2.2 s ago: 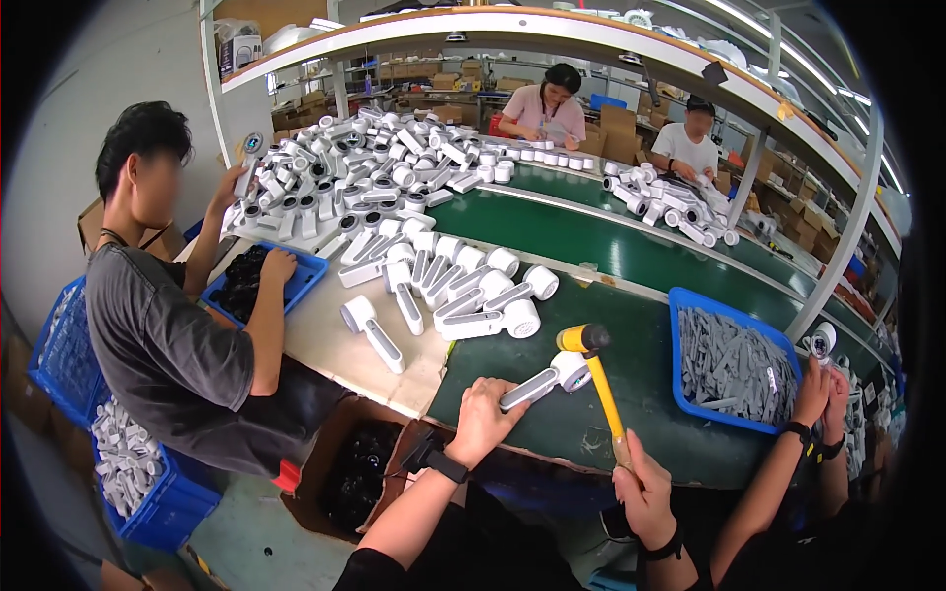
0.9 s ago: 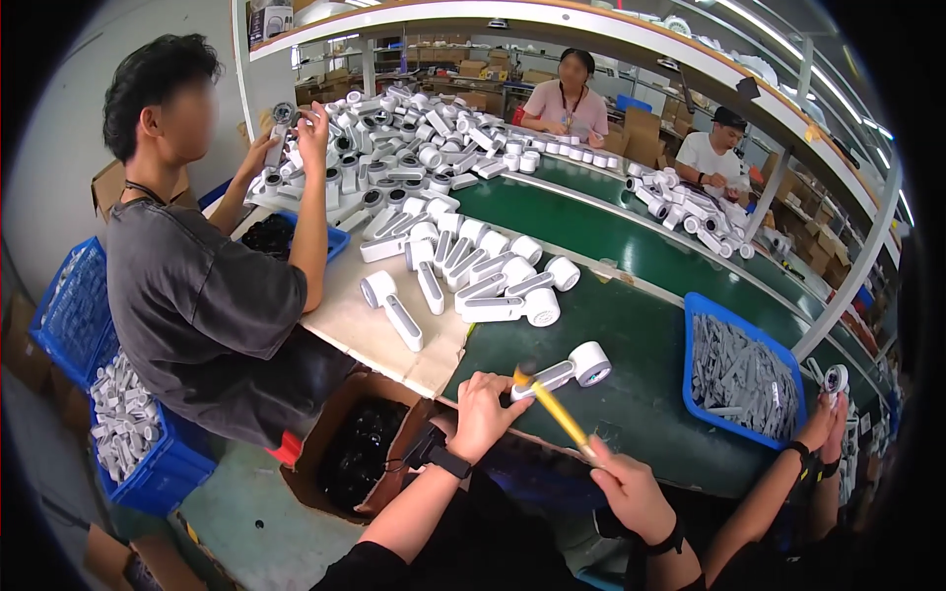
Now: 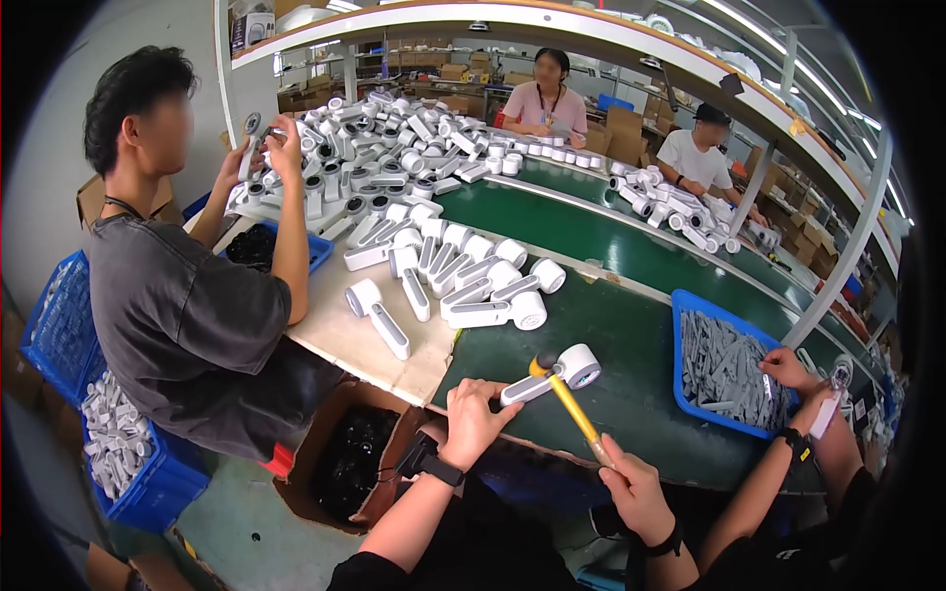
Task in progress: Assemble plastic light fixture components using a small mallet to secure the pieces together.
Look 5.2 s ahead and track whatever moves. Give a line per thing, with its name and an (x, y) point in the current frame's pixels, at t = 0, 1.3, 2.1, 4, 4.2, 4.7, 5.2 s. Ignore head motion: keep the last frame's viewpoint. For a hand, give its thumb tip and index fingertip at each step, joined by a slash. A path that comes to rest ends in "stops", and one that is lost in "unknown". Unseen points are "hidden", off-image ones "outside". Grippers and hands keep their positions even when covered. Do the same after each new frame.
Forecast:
yellow-handled mallet: (572, 408) (590, 399) (536, 408) (598, 374) (603, 372) (607, 372) (627, 388)
white plastic fixture with grey strip: (548, 380) (518, 380) (509, 385) (464, 324) stops
left hand: (518, 406)/(509, 389) (481, 386)/(481, 386) (484, 406)/(469, 388) (456, 343)/(455, 321) (512, 381)/(507, 378) (511, 387)/(505, 389) (543, 397)/(541, 395)
right hand: (604, 475)/(605, 437) (609, 472)/(614, 432) (574, 476)/(572, 438) (609, 432)/(609, 402) (611, 432)/(610, 403) (608, 438)/(612, 406) (612, 460)/(630, 423)

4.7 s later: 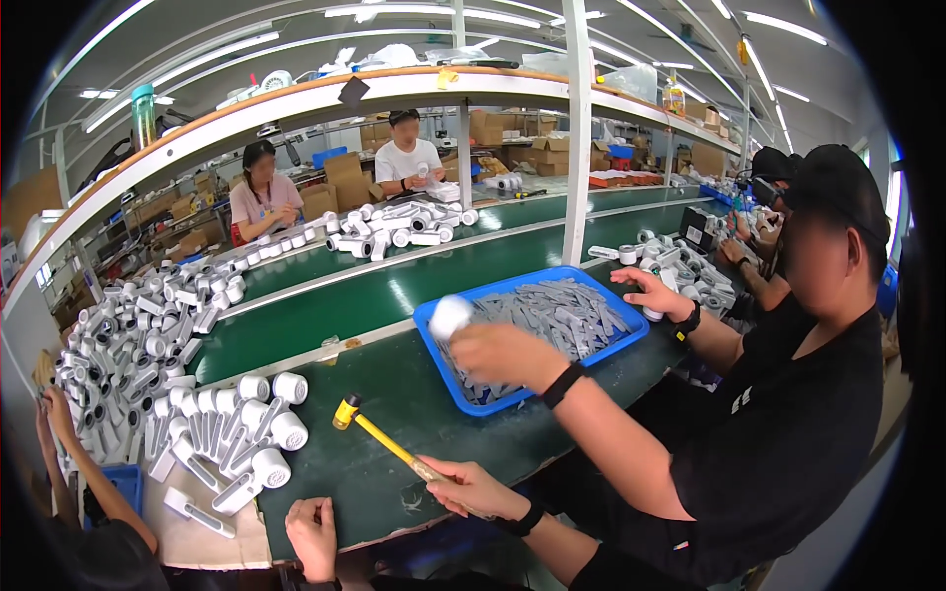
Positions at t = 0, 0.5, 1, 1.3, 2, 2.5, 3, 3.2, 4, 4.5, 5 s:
yellow-handled mallet: (384, 439) (413, 439) (501, 418) (459, 441) (364, 486) (350, 495) (343, 512) (338, 499) (344, 511) (372, 466) (381, 480)
white plastic fixture with grey strip: (458, 328) (458, 328) (419, 408) (391, 432) (312, 487) (318, 487) (318, 488) (316, 493) (315, 493) (313, 495) (305, 508)
left hand: (326, 503)/(324, 508) (352, 496)/(349, 496) (491, 451)/(473, 430) (432, 482)/(414, 475) (320, 511)/(303, 501) (324, 512)/(309, 503) (326, 511)/(310, 503) (328, 514)/(313, 503) (330, 512)/(313, 504) (328, 513)/(312, 503) (295, 515)/(309, 505)
right hand: (431, 490)/(416, 459) (451, 503)/(441, 463) (523, 492)/(521, 451) (498, 504)/(488, 465) (435, 530)/(406, 494) (427, 524)/(396, 495) (417, 537)/(385, 507) (413, 539)/(380, 507) (421, 541)/(387, 514) (437, 508)/(410, 478) (448, 527)/(423, 492)

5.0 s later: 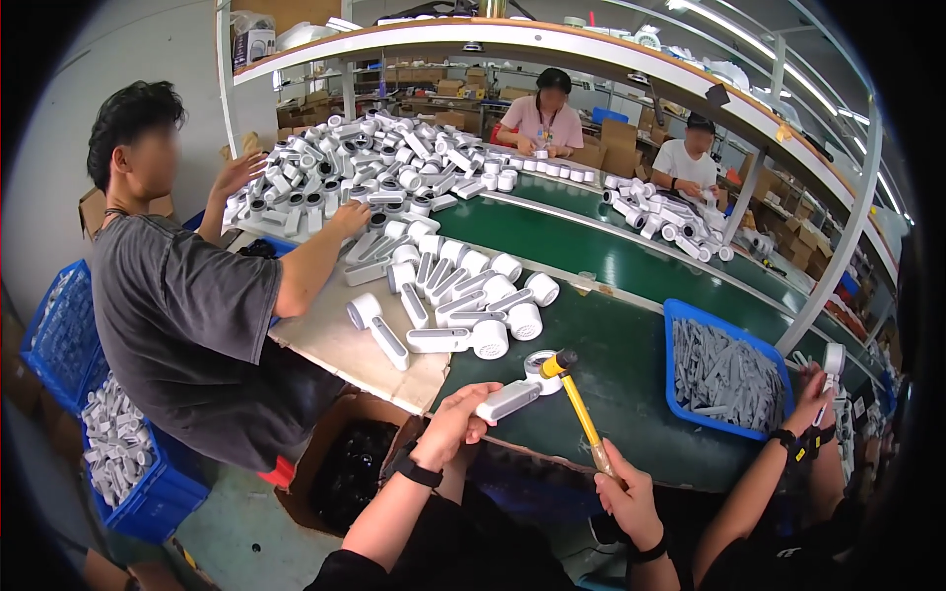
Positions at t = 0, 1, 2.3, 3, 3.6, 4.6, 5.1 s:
yellow-handled mallet: (581, 409) (525, 415) (606, 377) (600, 380) (667, 425) (595, 397) (557, 415)
white plastic fixture with grey strip: (520, 390) (491, 383) (491, 347) (371, 259) (377, 266) stops
white plastic fixture with grey strip: (829, 377) (829, 377) (829, 377) (829, 377) (698, 352) (573, 367) (536, 374)
left hand: (482, 389)/(494, 389) (476, 407)/(467, 395) (467, 368)/(465, 345) (363, 283)/(354, 266) (639, 437)/(649, 418) (513, 406)/(507, 392) (513, 407)/(505, 393)
right hand: (597, 482)/(602, 441) (561, 475)/(559, 437) (606, 441)/(613, 407) (595, 449)/(604, 415) (648, 490)/(663, 461) (600, 474)/(612, 432) (591, 474)/(591, 436)

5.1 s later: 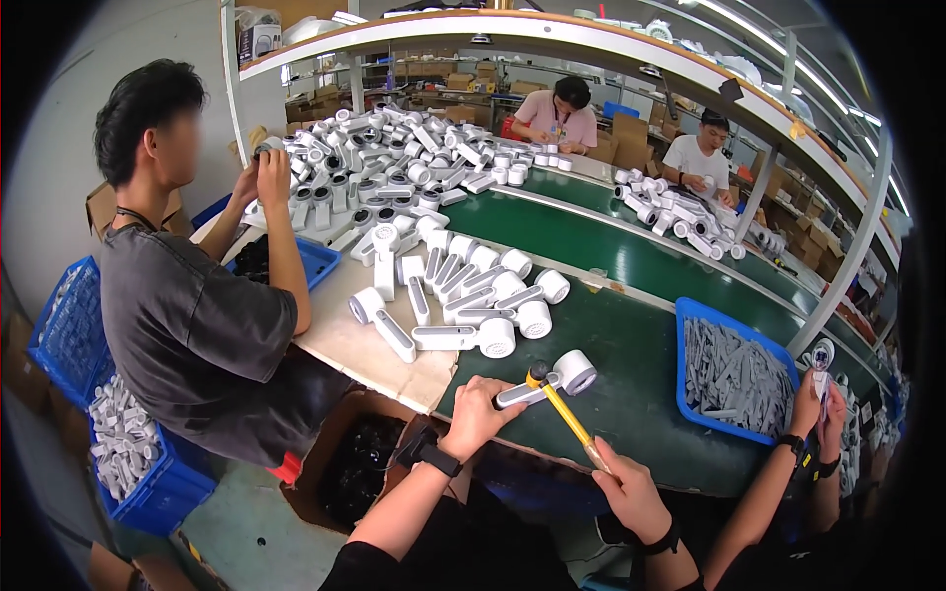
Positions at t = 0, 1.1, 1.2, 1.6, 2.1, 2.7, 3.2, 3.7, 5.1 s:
yellow-handled mallet: (566, 415) (547, 423) (572, 407) (588, 406) (586, 405) (558, 390) (537, 400) (533, 406) (568, 391)
white plastic fixture with grey strip: (544, 384) (547, 385) (547, 386) (555, 385) (554, 392) (505, 372) (507, 373) (508, 372) (513, 383)
left hand: (521, 405)/(513, 391) (520, 409)/(507, 391) (521, 408)/(510, 390) (518, 406)/(509, 389) (505, 402)/(503, 383) (485, 400)/(474, 383) (488, 402)/(478, 384) (493, 402)/(478, 390) (483, 410)/(475, 394)
right hand: (598, 476)/(599, 438) (587, 484)/(586, 446) (594, 480)/(598, 441) (608, 466)/(615, 428) (599, 475)/(610, 434) (580, 462)/(588, 419) (575, 465)/(573, 424) (582, 468)/(578, 429) (592, 461)/(599, 421)

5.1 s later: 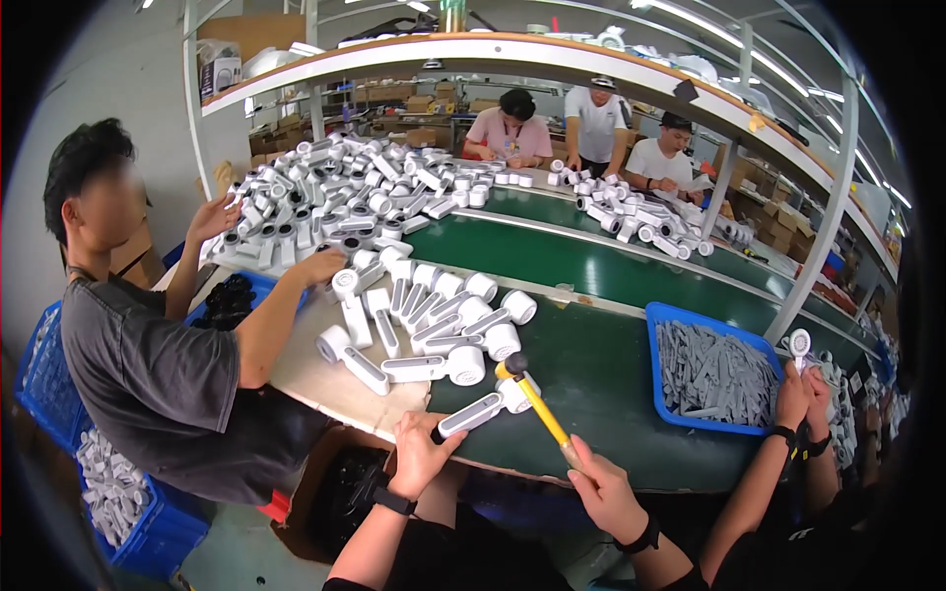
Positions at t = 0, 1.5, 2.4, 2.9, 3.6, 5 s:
yellow-handled mallet: (542, 411) (600, 386) (586, 396) (648, 434) (585, 419) (537, 451)
white plastic fixture with grey strip: (486, 408) (384, 300) (352, 283) stops
white plastic fixture with grey strip: (800, 352) (800, 352) (800, 352) (623, 362) (555, 400) (539, 404)
left hand: (462, 436)/(451, 421) (439, 320)/(440, 297) (489, 410)/(474, 421) (626, 424)/(632, 396) (515, 425)/(506, 411) (517, 429)/(505, 415)
right hand: (575, 476)/(577, 436) (602, 446)/(607, 415) (592, 466)/(600, 428) (630, 507)/(646, 471) (598, 490)/(608, 449) (581, 503)/(578, 466)

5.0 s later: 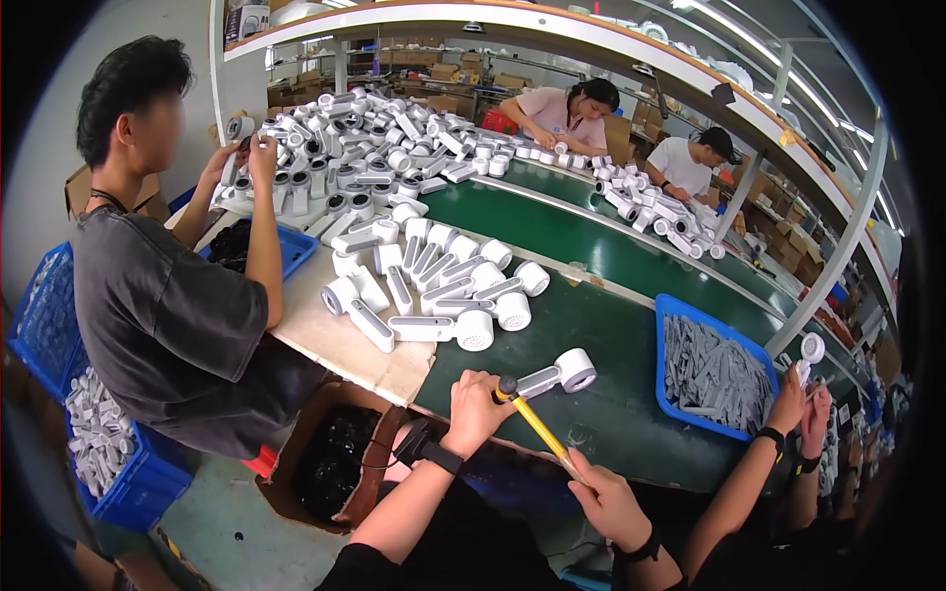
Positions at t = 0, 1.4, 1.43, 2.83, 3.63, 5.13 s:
yellow-handled mallet: (538, 427) (580, 412) (585, 408) (494, 423) (575, 361) (584, 361)
white plastic fixture with grey strip: (547, 378) (546, 384) (548, 383) (494, 375) (503, 364) (382, 239)
left hand: (517, 403)/(507, 388) (516, 401)/(511, 380) (513, 398)/(507, 375) (469, 402)/(455, 386) (483, 382)/(483, 357) (492, 391)/(474, 395)
right hand: (576, 486)/(578, 447) (597, 470)/(606, 434) (598, 471)/(606, 435) (537, 482)/(534, 444) (584, 434)/(588, 399) (585, 422)/(588, 393)

